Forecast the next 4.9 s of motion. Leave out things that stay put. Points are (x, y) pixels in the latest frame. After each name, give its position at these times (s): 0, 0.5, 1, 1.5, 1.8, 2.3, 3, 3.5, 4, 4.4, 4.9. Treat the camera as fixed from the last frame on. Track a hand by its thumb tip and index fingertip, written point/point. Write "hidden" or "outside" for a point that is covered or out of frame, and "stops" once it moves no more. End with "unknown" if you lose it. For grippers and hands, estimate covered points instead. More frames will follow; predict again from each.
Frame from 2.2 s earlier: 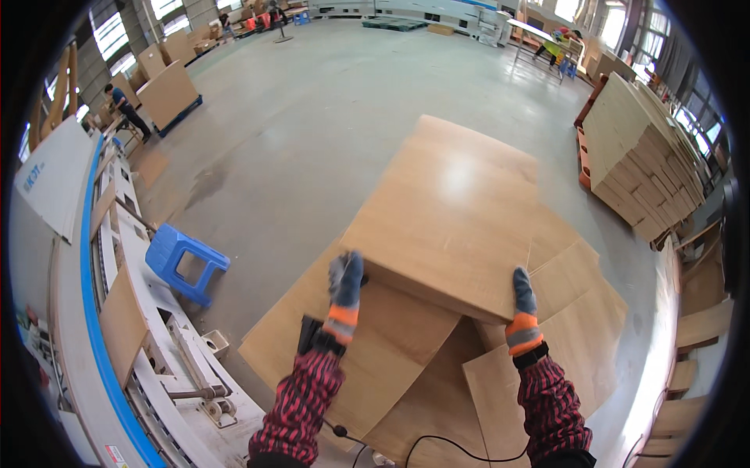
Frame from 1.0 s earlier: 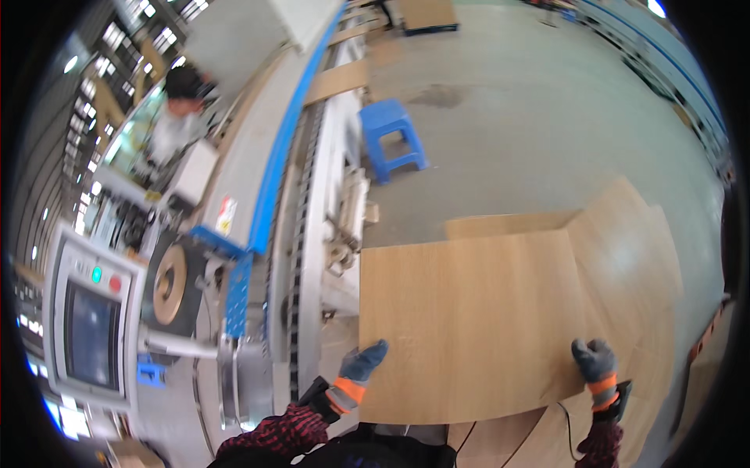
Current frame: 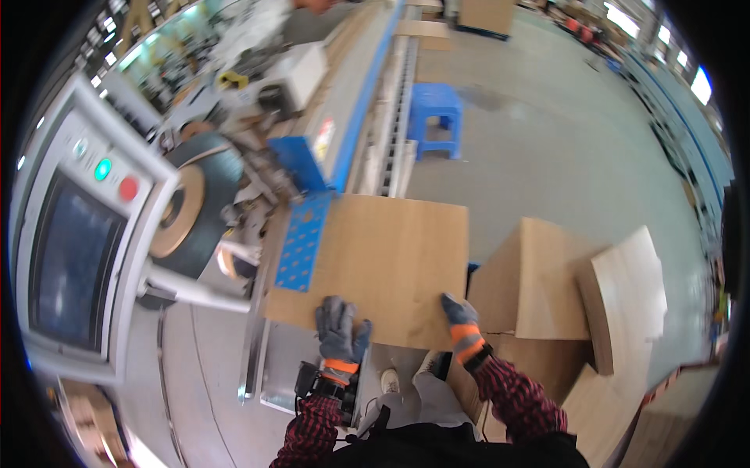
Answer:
light wooden panel: (369, 267) (409, 199) (440, 26) stops
light wooden panel: (627, 292) (627, 292) (623, 286) (569, 289) (531, 326) (416, 342) (380, 255) (435, 18) stops
light wooden panel: hidden hidden hidden hidden (628, 285) (628, 285) (628, 285) (622, 289) (621, 277) (617, 280) (593, 297)
left hand: (362, 327)/(348, 309) (384, 253)/(369, 237) (588, 288)/(576, 292) (513, 305)/(514, 306) (463, 358)/(464, 353) (339, 391)/(318, 382) (368, 316)/(353, 296) (502, 275)/(492, 253) (588, 249)/(571, 235) (585, 292)/(566, 270) (548, 297)/(535, 285)
right hand: (443, 295)/(437, 297) (609, 297)/(622, 300) (603, 335)/(610, 343) (615, 333)/(618, 342) (601, 355)/(603, 365) (510, 358)/(507, 371) (452, 290)/(446, 290) (613, 352)/(620, 359) (582, 326)/(594, 333) (648, 310)/(650, 322) (615, 354)/(612, 363)

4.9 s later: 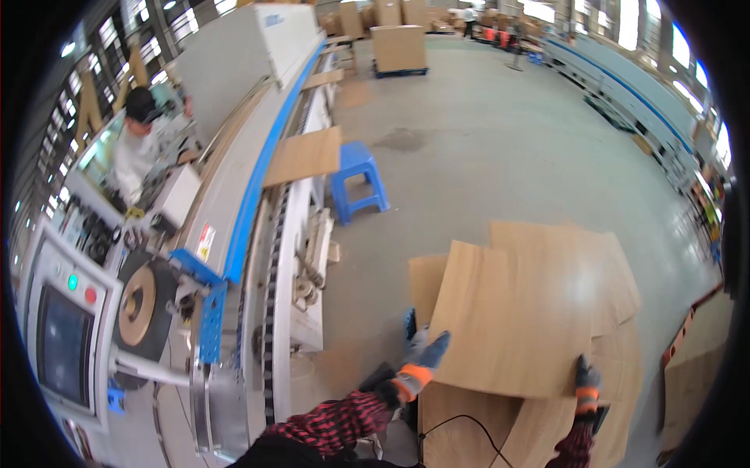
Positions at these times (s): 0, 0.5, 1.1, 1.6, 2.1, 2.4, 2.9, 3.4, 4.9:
light wooden panel: (516, 318) (319, 399) (281, 330) (293, 276) (318, 83) stops
light wooden panel: (574, 252) (574, 252) (574, 252) (559, 286) (493, 337) (431, 365) (271, 401) (275, 349) (315, 121)
light wooden panel: hidden hidden hidden hidden hidden (549, 305) (549, 305) (549, 305) (540, 281)
left hand: (448, 335)/(439, 325) (259, 434)/(237, 427) (270, 375)/(253, 360) (305, 332)/(294, 319) (409, 360)/(415, 366) (341, 405)/(347, 402) (271, 446)/(252, 432) (262, 394)/(253, 385) (502, 339)/(494, 356)
right hand: (581, 361)/(582, 370) (410, 419)/(415, 429) (344, 348)/(347, 356) (529, 332)/(520, 333) (503, 391)/(509, 386) (521, 383)/(524, 392) (362, 411)/(363, 418) (346, 359)/(354, 369) (545, 363)/(539, 366)

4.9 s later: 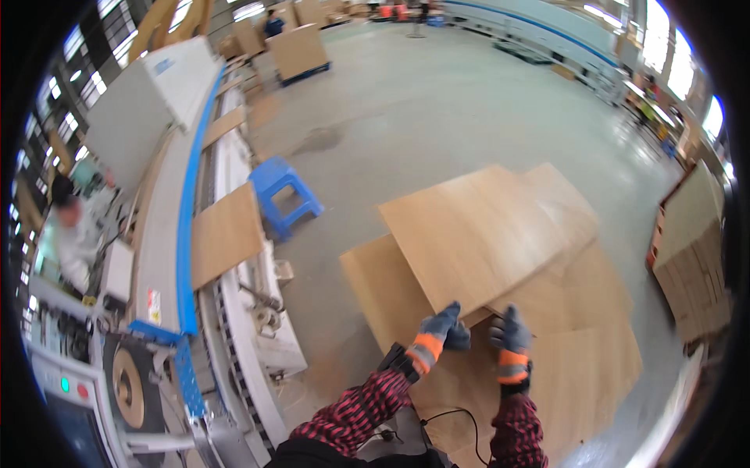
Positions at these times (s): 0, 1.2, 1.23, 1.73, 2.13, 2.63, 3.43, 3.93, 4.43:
light wooden panel: (469, 238) (246, 400) (246, 394) (246, 321) (207, 221) stops
light wooden panel: hidden (500, 254) (500, 254) (500, 254) (506, 241) (456, 253) (299, 418) (247, 390) (242, 324)
left hand: (453, 306)/(451, 325) (269, 445)/(259, 440) (266, 438)/(256, 433) (235, 372)/(222, 371) (422, 329)/(423, 328) (429, 309)/(429, 311) outside (265, 434)/(248, 428) (230, 374)/(218, 371)
right hand: (510, 314)/(504, 319) (331, 400)/(331, 400) (328, 394)/(328, 394) (383, 331)/(395, 321) (531, 317)/(543, 321) (499, 325)/(493, 333) (406, 389)/(406, 398) (315, 379)/(323, 385) (380, 331)/(391, 327)

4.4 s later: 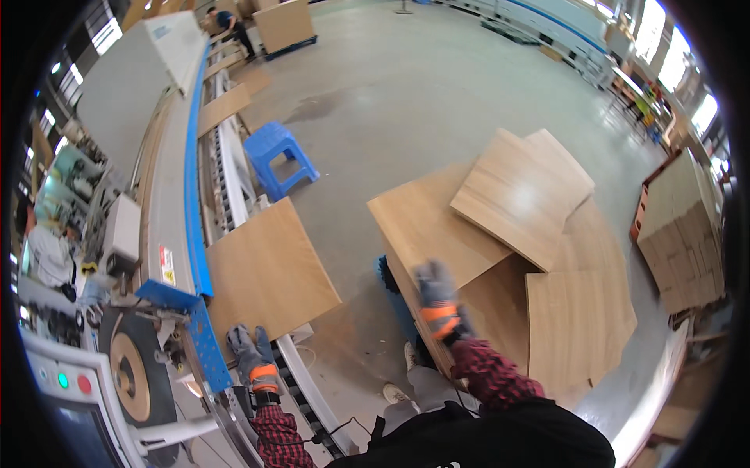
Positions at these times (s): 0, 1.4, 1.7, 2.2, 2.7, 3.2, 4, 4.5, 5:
light wooden panel: (270, 275) (212, 65) (212, 65) (212, 65) (212, 65) (212, 65) hidden hidden hidden
light wooden panel: (513, 197) (419, 293) (342, 365) (283, 365) (270, 296) (224, 153) stops
light wooden panel: hidden (515, 203) (515, 203) (515, 203) (515, 203) (509, 192) (481, 210) (426, 291) (332, 380)
left hand: (257, 333)/(241, 331) (377, 356)/(375, 351) (321, 431)/(300, 435) (302, 414)/(278, 409) (262, 348)/(241, 344) (431, 239)/(417, 223) (427, 225)/(398, 218) (380, 342)/(376, 326) (281, 442)/(274, 438)
right hand: (419, 269)/(427, 266) (502, 263)/(507, 278) (443, 329)/(442, 327) (363, 353)/(381, 359) (339, 287)/(353, 281) (539, 236)/(553, 239) (496, 280)/(511, 273) (457, 351)/(449, 348) (449, 349)/(433, 347)

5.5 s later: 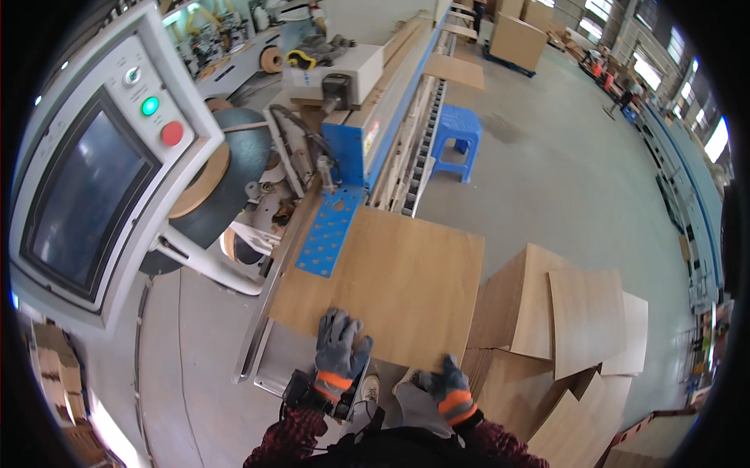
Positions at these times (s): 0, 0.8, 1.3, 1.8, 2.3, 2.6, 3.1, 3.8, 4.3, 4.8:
light wooden panel: (381, 284) (472, 47) stops
light wooden panel: (587, 318) (585, 313) (544, 331) (458, 333) (373, 325) (392, 278) (415, 223) (484, 43) stops
light wooden panel: hidden hidden hidden (564, 309) (564, 309) (564, 309) (564, 309) (544, 316) (540, 324) (435, 341)
left hand: (368, 341)/(357, 325) (456, 304)/(453, 297) (484, 341)/(478, 347) (383, 348)/(377, 350) (362, 384)/(344, 363) (371, 337)/(358, 315) (387, 258)/(378, 238) (486, 377)/(482, 379) (465, 371)/(464, 374) (346, 389)/(329, 375)
right hand: (448, 359)/(438, 359) (556, 367)/(547, 370) (474, 385)/(465, 386) (516, 375)/(511, 377) (437, 380)/(429, 386) (446, 334)/(436, 347) (562, 253)/(561, 257) (556, 262)/(560, 279) (577, 349)/(582, 358) (490, 376)/(488, 386)

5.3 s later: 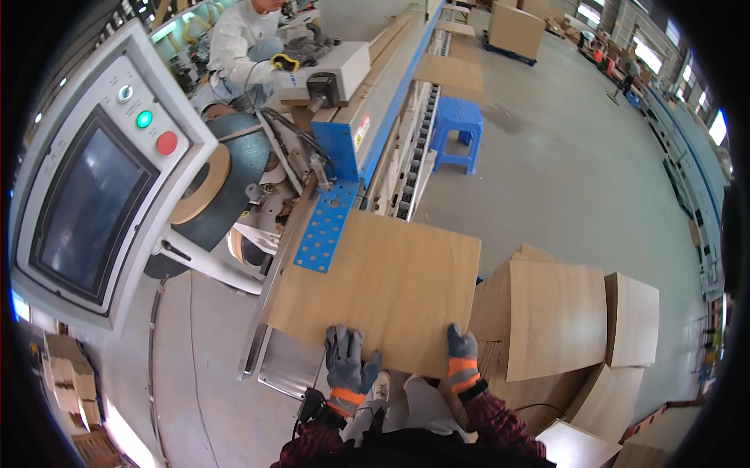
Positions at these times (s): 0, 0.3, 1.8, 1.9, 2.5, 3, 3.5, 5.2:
light wooden panel: (375, 290) (421, 240) (464, 109) stops
light wooden panel: (557, 318) (557, 318) (418, 344) (404, 340) (388, 271) (403, 220) (422, 167) (422, 167)
light wooden panel: hidden hidden (559, 314) (559, 314) (559, 314) (559, 314) (546, 308) (401, 256)
left hand: (377, 356)/(358, 335) (383, 299)/(367, 278) (334, 366)/(313, 358) (334, 373)/(307, 357) (367, 328)/(349, 309) (374, 256)/(359, 244) (494, 336)/(482, 336) (369, 307)/(350, 293)
right hand: (452, 325)/(449, 333) (457, 275)/(454, 285) (486, 369)/(482, 376) (468, 369)/(466, 373) (451, 300)/(454, 310) (526, 275)/(536, 277) (585, 333)/(594, 341) (454, 288)/(447, 303)

